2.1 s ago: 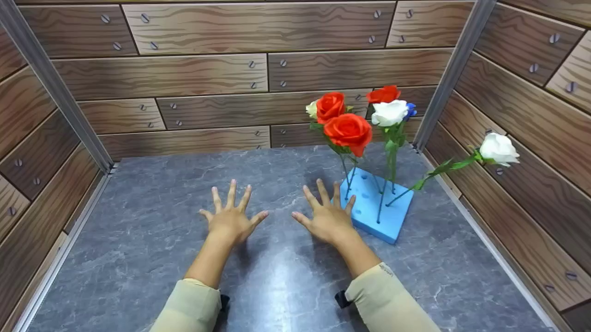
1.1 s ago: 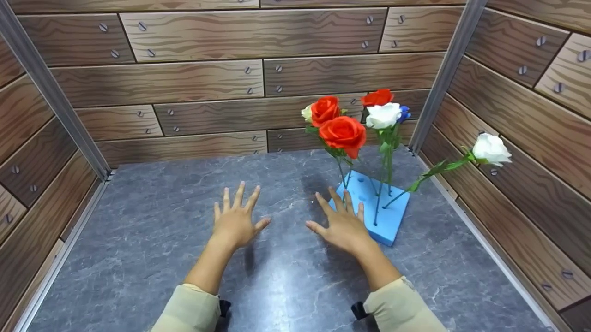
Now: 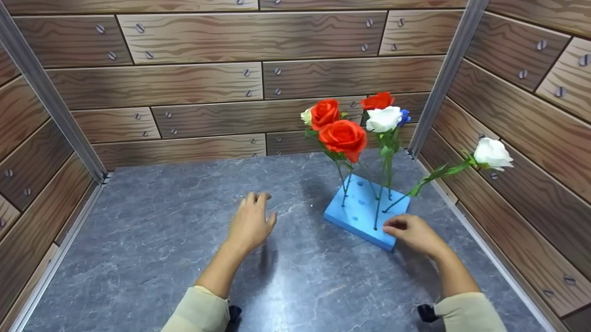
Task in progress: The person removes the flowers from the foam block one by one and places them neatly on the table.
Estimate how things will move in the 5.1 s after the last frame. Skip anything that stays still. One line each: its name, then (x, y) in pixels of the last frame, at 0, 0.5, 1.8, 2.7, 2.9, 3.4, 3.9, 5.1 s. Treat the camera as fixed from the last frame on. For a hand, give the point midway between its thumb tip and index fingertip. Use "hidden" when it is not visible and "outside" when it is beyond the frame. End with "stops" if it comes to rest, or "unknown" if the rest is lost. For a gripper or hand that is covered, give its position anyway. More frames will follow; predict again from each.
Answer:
red artificial rose: (344, 140) (344, 140) (344, 140) (342, 147) (342, 144) (362, 141) (342, 138) (307, 116)
left hand: (283, 208) (294, 206) (346, 200) (353, 199) (355, 199) (359, 195) (359, 190) (331, 194)
right hand: (388, 230) (407, 211) (398, 207) stops

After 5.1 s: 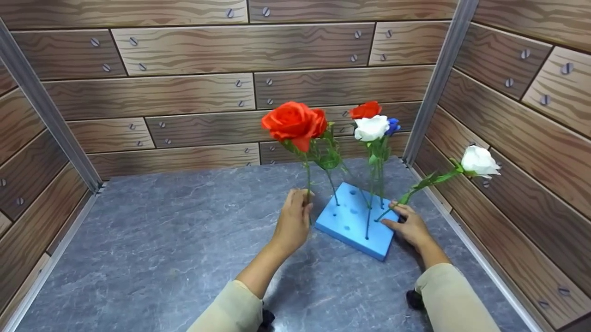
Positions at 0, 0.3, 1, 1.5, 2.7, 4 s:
red artificial rose: (293, 125) (271, 117) (260, 120) (273, 137) (288, 175) (298, 181)
left hand: (321, 203) (310, 200) (294, 206) (297, 218) (307, 238) (315, 247)

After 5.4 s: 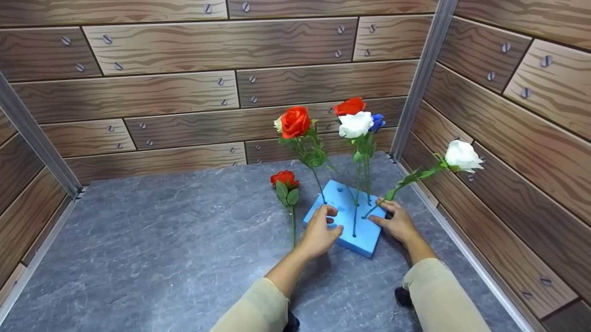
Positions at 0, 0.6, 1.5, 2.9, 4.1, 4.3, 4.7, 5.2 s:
white artificial rose: (356, 125) (356, 125) (360, 127) (357, 123) (333, 109) (323, 108) (311, 107) (296, 108)
left hand: (348, 223) (359, 219) (364, 222) (365, 217) (343, 214) (337, 214) (326, 216) (315, 216)

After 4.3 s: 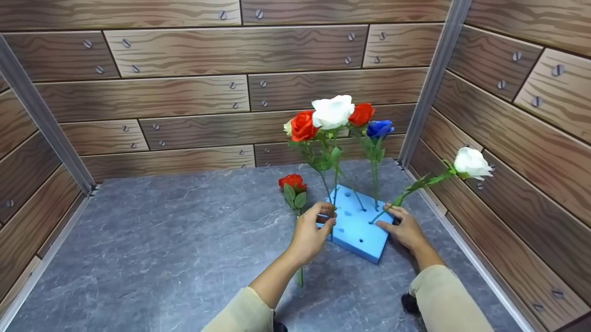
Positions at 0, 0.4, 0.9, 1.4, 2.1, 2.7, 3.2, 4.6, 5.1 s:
white artificial rose: (332, 113) (320, 112) (305, 112) (286, 112) (257, 121) (252, 143) (252, 161) (265, 186) (266, 186)
left hand: (344, 218) (333, 219) (322, 219) (308, 221) (279, 229) (275, 240) (276, 247) (284, 257) (282, 262)

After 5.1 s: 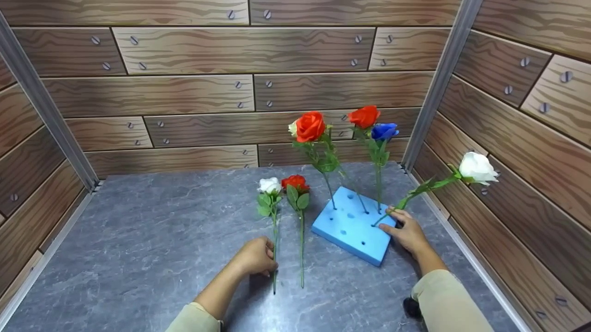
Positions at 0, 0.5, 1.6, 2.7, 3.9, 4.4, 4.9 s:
pale yellow artificial rose: (293, 128) (293, 128) (293, 128) (293, 128) (293, 130) (290, 128) (281, 125)
left hand: (284, 262) (284, 262) (315, 226) (338, 204) (341, 198) (339, 195) (331, 191)

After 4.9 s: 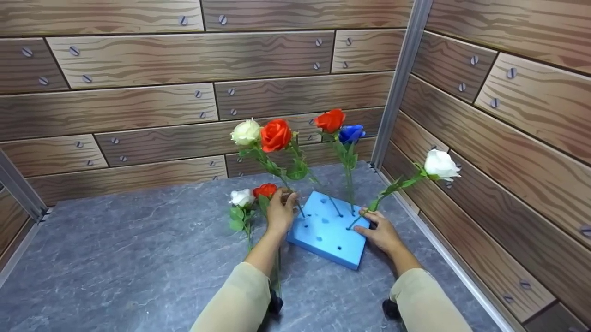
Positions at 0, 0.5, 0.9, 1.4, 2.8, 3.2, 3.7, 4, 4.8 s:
pale yellow artificial rose: (246, 134) (243, 130) (241, 131) (238, 136) (226, 151) (218, 164) (212, 186) (211, 192) (214, 205)
left hand: (304, 197) (292, 200) (288, 206) (283, 212) (253, 231) (242, 240) (235, 257) (234, 260) (236, 266)

